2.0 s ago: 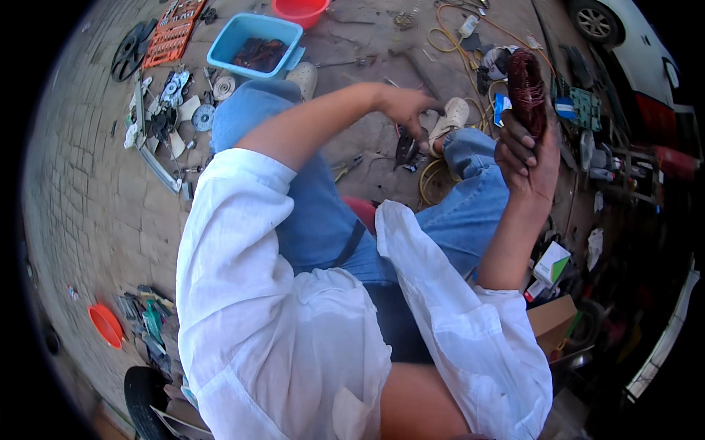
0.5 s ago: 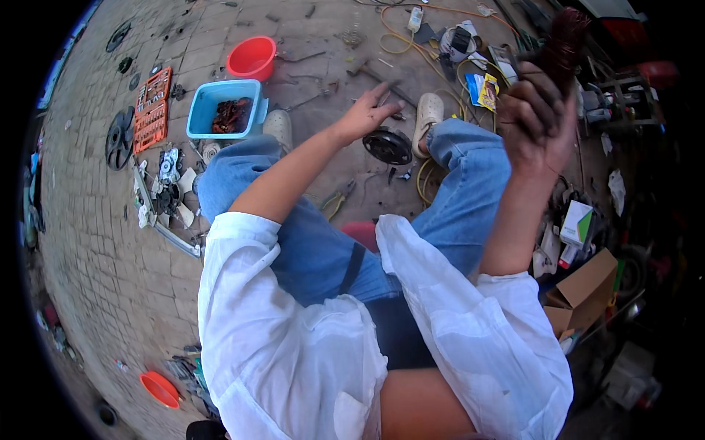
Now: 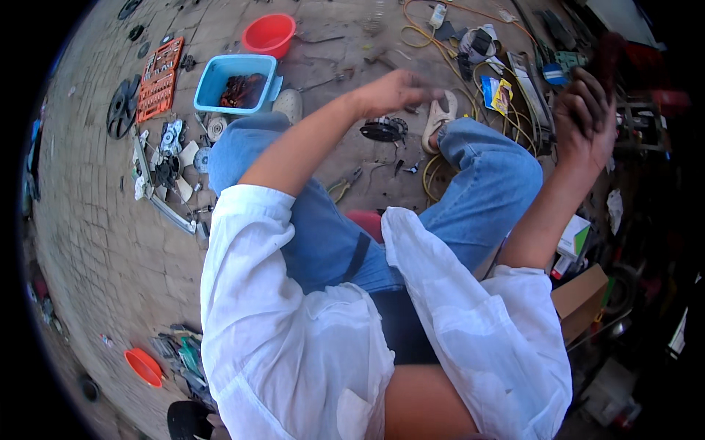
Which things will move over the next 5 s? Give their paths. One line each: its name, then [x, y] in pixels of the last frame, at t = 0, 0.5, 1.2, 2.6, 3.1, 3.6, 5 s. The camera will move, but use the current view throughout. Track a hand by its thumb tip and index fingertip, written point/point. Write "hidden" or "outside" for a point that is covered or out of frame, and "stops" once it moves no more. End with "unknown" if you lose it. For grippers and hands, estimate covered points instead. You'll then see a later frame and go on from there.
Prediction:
bundle of copper wire: [605, 66] [596, 60] [478, 84] [387, 136] [384, 134] [395, 109] [399, 113]
round slotted motor armature: [381, 131] [381, 131] [381, 131] [381, 131] [370, 152] [363, 121] [345, 96]
left hand: [442, 98]/[443, 99] [424, 75]/[421, 75] [395, 103]/[396, 99] [365, 161]/[375, 151] [343, 167]/[347, 154] [359, 131]/[364, 121] [330, 196]/[325, 190]
right hand: [613, 81]/[606, 98] [599, 72]/[585, 81] [486, 90]/[470, 89] [398, 138]/[384, 143] [398, 133]/[384, 141] [408, 108]/[388, 112] [407, 116]/[395, 115]

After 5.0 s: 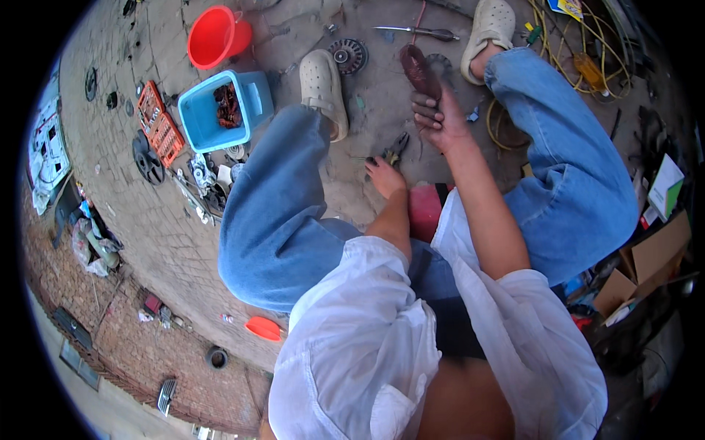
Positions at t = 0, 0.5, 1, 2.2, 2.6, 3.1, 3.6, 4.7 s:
bundle of copper wire: [421, 73] [424, 70] [465, 71] [461, 65] [463, 64] [478, 62] [478, 56] [578, 245]
pliers with yellow-green handles: [394, 150] [390, 149] [414, 144] [380, 91] [391, 91] [399, 90] [400, 93] [400, 73]
left hand: [383, 165]/[375, 159] [387, 167]/[382, 161] [416, 148]/[412, 145] [370, 80]/[376, 79] [375, 71]/[380, 74] [388, 73]/[390, 77] [393, 85]/[392, 86] [474, 252]/[485, 243]
right hand: [435, 73]/[416, 79] [441, 70]/[421, 75] [469, 77]/[468, 84] [468, 71]/[468, 82] [467, 70]/[467, 81] [483, 66]/[481, 73] [489, 60]/[474, 63] [607, 246]/[558, 251]

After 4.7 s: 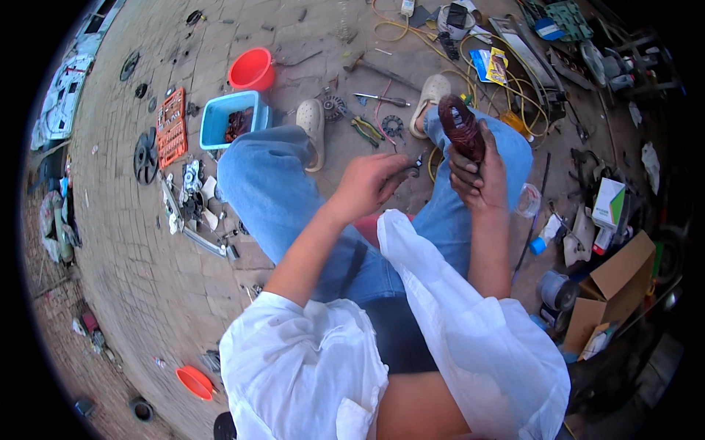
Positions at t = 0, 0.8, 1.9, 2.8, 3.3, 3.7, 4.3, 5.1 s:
bundle of copper wire: [462, 128] [443, 240] [364, 238] [175, 150] [172, 141] [179, 135] [190, 118] [187, 122]
long screwdriver with dark handle: [382, 99] [382, 99] [382, 99] [382, 99] [382, 99] [382, 99] [377, 108] [354, 107]
left hand: [400, 175]/[407, 165] [372, 240]/[375, 226] [355, 252]/[352, 197] [168, 169]/[184, 150] [167, 147]/[178, 140] [174, 139]/[184, 132] [185, 122]/[196, 118] [184, 124]/[187, 124]
right hand: [485, 124]/[450, 136] [454, 206]/[424, 212] [370, 201]/[349, 231] [344, 131]/[351, 127] [340, 121]/[334, 101] [343, 115]/[343, 97] [377, 112]/[381, 105] [356, 105]/[363, 112]

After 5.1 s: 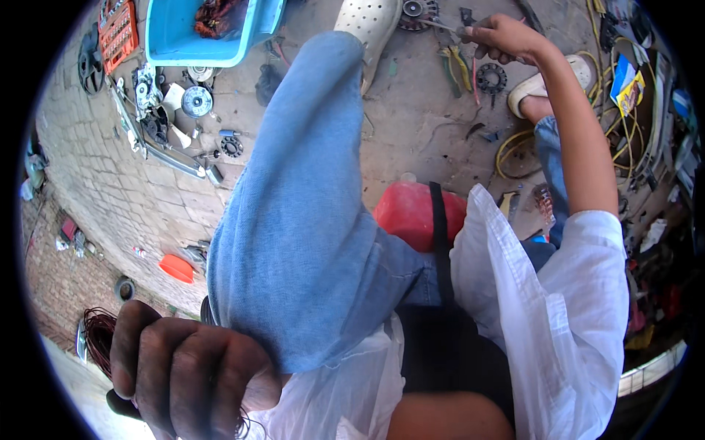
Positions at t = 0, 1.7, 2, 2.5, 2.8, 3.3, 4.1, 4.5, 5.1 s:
long screwdriver with dark handle: [462, 32] [443, 51] [446, 52] [446, 53] [447, 47] [450, 47] [446, 40] [466, 47] [502, 68]
left hand: [129, 396]/[119, 368] [125, 392]/[131, 375] [124, 384]/[132, 373] [125, 388]/[134, 374] [127, 388]/[131, 371] [127, 393]/[130, 375] [134, 392]/[140, 375] [124, 378]/[124, 358] [113, 367]/[111, 336]
right hand: [466, 32]/[467, 41] [452, 61]/[449, 66] [464, 60]/[449, 65] [458, 63]/[457, 74] [457, 62]/[471, 65] [460, 53]/[472, 71] [452, 43]/[458, 52] [478, 66]/[482, 63] [398, 20]/[413, 23]

